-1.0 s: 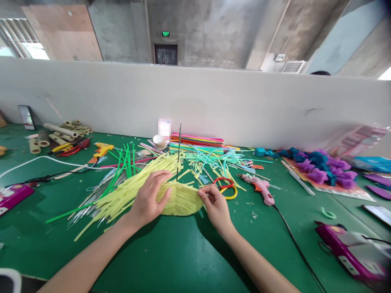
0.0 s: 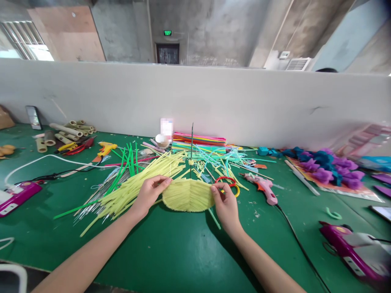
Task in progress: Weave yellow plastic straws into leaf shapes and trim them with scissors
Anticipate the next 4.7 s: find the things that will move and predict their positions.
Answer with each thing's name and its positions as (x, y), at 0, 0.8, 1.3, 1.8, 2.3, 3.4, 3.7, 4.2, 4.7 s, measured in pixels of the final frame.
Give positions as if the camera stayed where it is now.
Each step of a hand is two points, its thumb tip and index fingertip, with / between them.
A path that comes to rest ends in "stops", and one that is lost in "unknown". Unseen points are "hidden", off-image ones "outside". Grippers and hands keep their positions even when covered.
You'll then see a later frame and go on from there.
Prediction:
yellow woven leaf on a green stem: (189, 196) (187, 196) (181, 195) (180, 198) (177, 244) (166, 249) (168, 250) (164, 249) (165, 249)
left hand: (171, 180)/(172, 181) (178, 187)/(179, 183) (172, 179)/(172, 175) (173, 181)/(173, 178) (182, 203)/(181, 199) (180, 189)/(182, 205) (185, 196)/(184, 207) (186, 201)/(180, 205) (187, 203)/(183, 206)
right hand: (212, 186)/(213, 189) (212, 186)/(211, 189) (209, 187)/(204, 191) (205, 191)/(205, 195) (199, 194)/(195, 197) (183, 215)/(182, 217) (184, 213)/(184, 215) (184, 228)/(184, 218) (183, 222)/(184, 220)

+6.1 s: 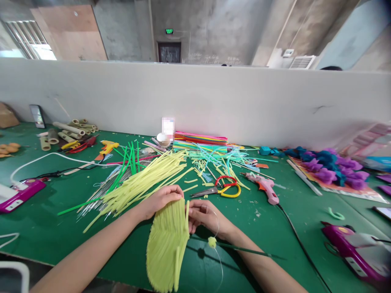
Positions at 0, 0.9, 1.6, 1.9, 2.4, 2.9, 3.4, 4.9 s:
yellow woven leaf on a green stem: (167, 242) (161, 234) (176, 206) (170, 201) stops
pink hot glue gun: (265, 185) (265, 185) (265, 185) (265, 185) (263, 181) (264, 183) (230, 173) (219, 178)
left hand: (182, 196)/(182, 200) (181, 194)/(179, 195) (178, 185)/(180, 186) (174, 181)/(173, 181) stops
right hand: (189, 210)/(183, 213) (201, 191)/(196, 194) (199, 192)/(199, 197) (200, 192)/(200, 199) (250, 174)/(261, 179) (259, 184)/(274, 189) (226, 180)/(233, 184) (219, 186)/(224, 182)

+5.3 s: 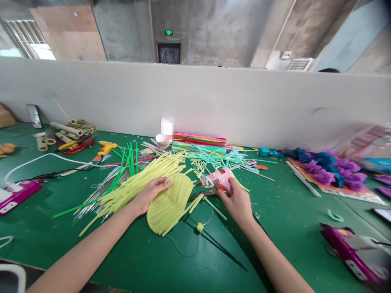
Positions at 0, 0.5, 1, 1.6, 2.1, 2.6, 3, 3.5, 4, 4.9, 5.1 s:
pink hot glue gun: (218, 180) (219, 180) (219, 180) (219, 180) (219, 180) (220, 180) (220, 180) (220, 180) (255, 173) (265, 187) (265, 187)
right hand: (218, 187)/(224, 182) (218, 187)/(224, 182) (218, 188)/(224, 184) (218, 188)/(224, 185) (217, 188)/(224, 185) (218, 188)/(224, 185) (218, 188)/(224, 186) (218, 188)/(224, 185) (249, 180)/(259, 180) (209, 197)/(205, 193) (201, 210)/(190, 206)

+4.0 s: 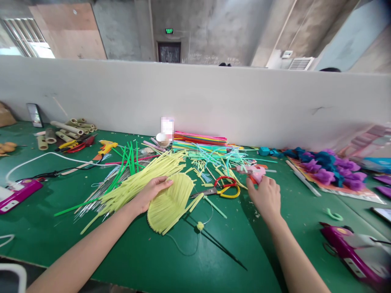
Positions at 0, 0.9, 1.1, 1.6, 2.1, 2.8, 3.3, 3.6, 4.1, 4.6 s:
yellow woven leaf on a green stem: (170, 203) (169, 204) (169, 205) (170, 211) (173, 220) (172, 243) (174, 246) (172, 248) (176, 241) (176, 232)
pink hot glue gun: (255, 173) (265, 186) stops
left hand: (173, 182)/(172, 182) (176, 184)/(176, 181) (176, 185)/(178, 182) (178, 193)/(179, 187) (181, 200)/(185, 187) (188, 207)/(189, 204) (190, 207)/(188, 208) (190, 208)/(188, 210) (187, 199)/(187, 205) (183, 192)/(184, 197)
right hand: (249, 179)/(260, 179) (209, 196)/(205, 192) (201, 209)/(191, 205) (206, 195)/(202, 193) (205, 189)/(204, 191) (196, 194)/(196, 197) (195, 195)/(195, 197) (194, 197)/(193, 199) (194, 205)/(188, 202) (190, 212)/(183, 208)

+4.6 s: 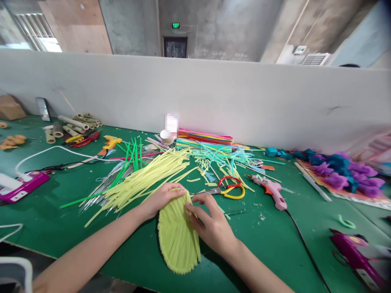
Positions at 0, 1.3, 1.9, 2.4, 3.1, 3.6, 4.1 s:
yellow woven leaf on a green stem: (178, 231) (175, 234) (177, 233) (175, 234) (176, 232) (176, 215) (163, 220)
left hand: (187, 191)/(187, 196) (185, 193)/(181, 198) (186, 193)/(183, 197) (185, 193)/(182, 197) (182, 183)/(185, 194) (179, 181)/(180, 181) (178, 185)/(181, 186)
right hand: (194, 212)/(186, 207) (193, 211)/(186, 209) (191, 211)/(190, 208) (193, 210)/(189, 210) (193, 210)/(190, 211) (229, 187)/(222, 181) (237, 194)/(226, 184)

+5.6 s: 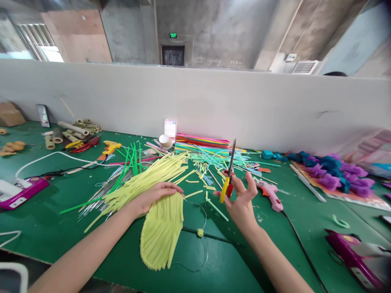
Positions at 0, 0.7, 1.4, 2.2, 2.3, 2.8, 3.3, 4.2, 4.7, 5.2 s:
yellow woven leaf on a green stem: (162, 229) (160, 221) (158, 219) (155, 222) (156, 223) (159, 223) (160, 221) (159, 223) (159, 228) (160, 227)
scissors with red and yellow handles: (229, 177) (219, 190) (209, 199) (205, 203) (205, 202) (207, 199) (207, 200) (201, 201) (205, 195) (211, 196)
left hand: (178, 192)/(183, 192) (174, 186)/(177, 186) (172, 185)/(176, 184) (171, 185)/(175, 183) (172, 187)/(177, 184) (174, 186)/(178, 186) (173, 185)/(177, 185) (173, 185)/(176, 185) (175, 187)/(178, 187) (177, 190)/(177, 190)
right hand: (222, 191)/(243, 175) (225, 195)/(217, 179) (222, 202)/(205, 191) (213, 203)/(201, 195) (211, 203)/(201, 195) (208, 202)/(203, 190) (208, 202)/(204, 193) (203, 200)/(204, 201) (204, 195)/(207, 195) (219, 195)/(208, 190)

